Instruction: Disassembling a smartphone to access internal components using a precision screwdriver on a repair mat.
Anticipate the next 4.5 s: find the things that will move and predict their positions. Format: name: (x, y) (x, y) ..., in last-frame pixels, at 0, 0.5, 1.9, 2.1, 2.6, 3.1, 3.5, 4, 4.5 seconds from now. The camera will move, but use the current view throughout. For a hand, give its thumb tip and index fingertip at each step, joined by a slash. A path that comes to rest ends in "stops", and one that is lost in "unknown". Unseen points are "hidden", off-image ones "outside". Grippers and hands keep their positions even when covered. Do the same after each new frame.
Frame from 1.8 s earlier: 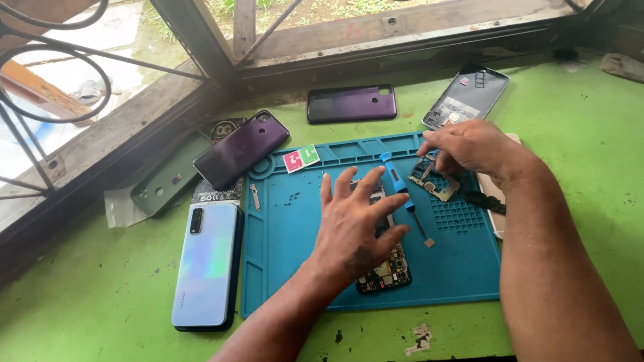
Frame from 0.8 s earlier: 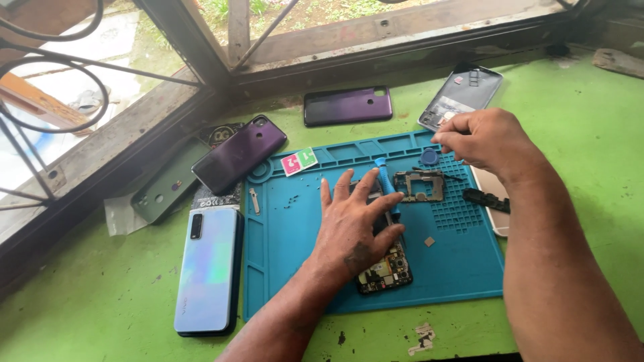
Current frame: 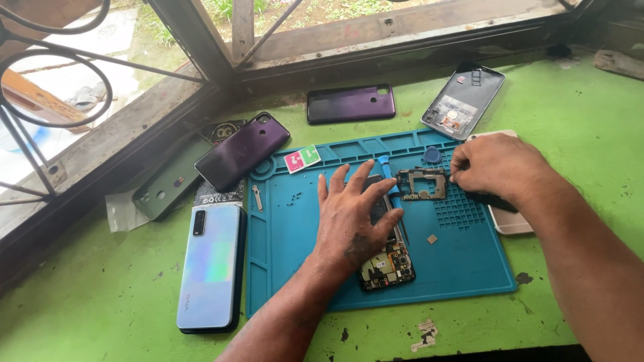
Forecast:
opened smartphone with exposed battery: (383, 244) (384, 242) (383, 244) (381, 244) (382, 243) (375, 234) stops
thin black pry tool: (446, 176) (441, 173) (424, 166) (423, 165) (427, 167) (430, 157) (363, 168) (353, 172) (377, 173)
motherboard cover frame: (423, 185) (423, 185) (414, 185) (413, 185) (413, 183) (398, 188) stops
left hand: (400, 213)/(394, 182) (400, 213)/(394, 180) (402, 218)/(397, 184) (402, 217)/(397, 183) (402, 217)/(397, 184) (401, 204)/(392, 174) (364, 179)/(362, 168) (349, 169)/(348, 165) (371, 181)/(370, 182)
right hand: (459, 179)/(454, 181) (457, 182)/(449, 177) (437, 183)/(437, 176) (433, 182)/(435, 175) (436, 188)/(432, 164) (447, 171)/(432, 154) (386, 187)/(364, 170) (366, 173)/(357, 167) (396, 147)/(389, 157)

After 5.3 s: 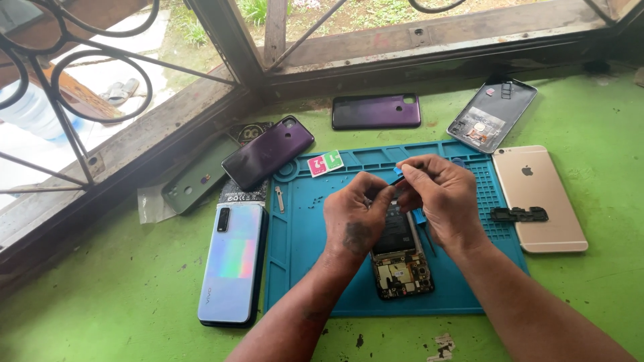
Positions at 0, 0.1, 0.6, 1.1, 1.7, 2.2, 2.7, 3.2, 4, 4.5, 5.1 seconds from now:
opened smartphone with exposed battery: (397, 241) (397, 241) (397, 241) (396, 240) (395, 241) (392, 235) (393, 235) (405, 227) (405, 221) stops
thin black pry tool: (399, 182) (401, 181) (409, 176) (426, 172) (423, 181) hidden hidden hidden hidden (446, 255) (398, 194)
left hand: (391, 190)/(388, 191) (393, 191)/(388, 192) (395, 190)/(390, 192) (397, 216)/(382, 177) (399, 243)/(386, 164) (391, 229)/(381, 162) (406, 232)/(400, 188) (413, 236)/(412, 205) (387, 234)/(382, 178) (375, 249)/(380, 174) (372, 244)/(374, 171)
right hand: (409, 166)/(400, 166) (410, 167)/(403, 166) (413, 167)/(410, 162) (428, 158)/(423, 147) (423, 165)/(418, 152) (400, 267)/(377, 271) (372, 326)/(350, 337) (380, 314)/(361, 321) (403, 267)/(380, 267) (412, 237)/(390, 239) (398, 183)/(392, 166)

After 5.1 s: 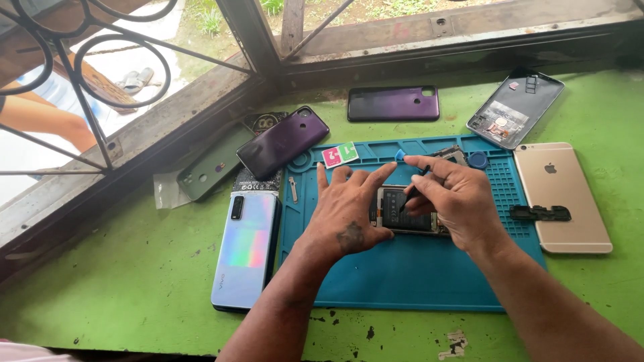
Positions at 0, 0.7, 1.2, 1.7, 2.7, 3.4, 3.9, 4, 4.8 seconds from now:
opened smartphone with exposed battery: (423, 211) (419, 214) (419, 214) (420, 211) (407, 212) (398, 213) (397, 214) (397, 215) (403, 212)
thin black pry tool: (416, 188) (423, 183) (422, 171) (447, 164) (399, 196) (388, 199) (385, 200) (384, 200) (377, 204)
left hand: (386, 238)/(392, 165) (407, 197)/(407, 200) (398, 187)/(402, 193) (410, 226)/(400, 181) (376, 235)/(385, 169) (364, 211)/(383, 171) stops
right hand: (416, 177)/(410, 159) (434, 170)/(428, 153) (429, 171)/(423, 154) (453, 159)/(450, 154) (403, 190)/(402, 188) (398, 191)/(390, 187) (394, 187)/(387, 185) (394, 186)/(387, 183) (382, 195)/(371, 197)

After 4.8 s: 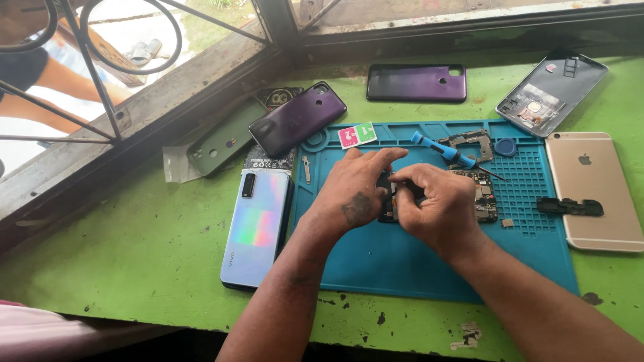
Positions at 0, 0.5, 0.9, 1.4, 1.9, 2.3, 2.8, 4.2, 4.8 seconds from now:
thin black pry tool: (397, 188) (405, 187) (406, 187) (413, 183) (412, 173) stops
left hand: (380, 191)/(403, 153) (379, 206)/(403, 150) (388, 229)/(406, 154) (387, 228)/(399, 144) (383, 222)/(391, 140) (384, 221)/(391, 140) (382, 224)/(388, 136) (382, 221)/(381, 128) (381, 222)/(384, 129)
right hand: (402, 178)/(391, 180) (414, 176)/(396, 172) (417, 177)/(402, 170) (425, 177)/(409, 163) (420, 167)/(409, 143) stops

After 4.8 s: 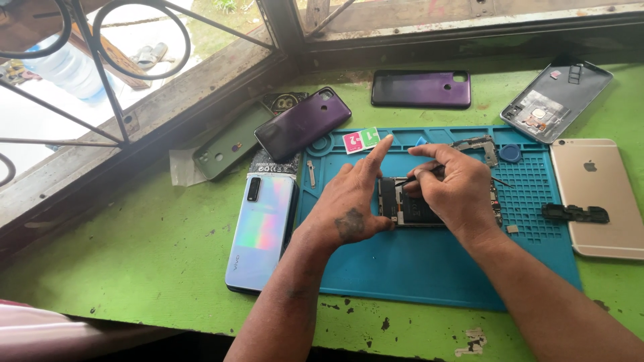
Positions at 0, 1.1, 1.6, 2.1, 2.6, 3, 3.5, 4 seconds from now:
left hand: (385, 228)/(389, 135) (385, 225)/(388, 134) (385, 226)/(388, 135) (386, 226)/(388, 136) (386, 226)/(388, 133) (386, 230)/(390, 137) (390, 230)/(391, 163) (392, 230)/(388, 178)
right hand: (422, 172)/(411, 150) (424, 172)/(410, 148) (419, 174)/(412, 159) (414, 179)/(418, 170) (416, 181)/(420, 174) (415, 184)/(416, 181) (414, 185)/(412, 185) (408, 186)/(416, 194)

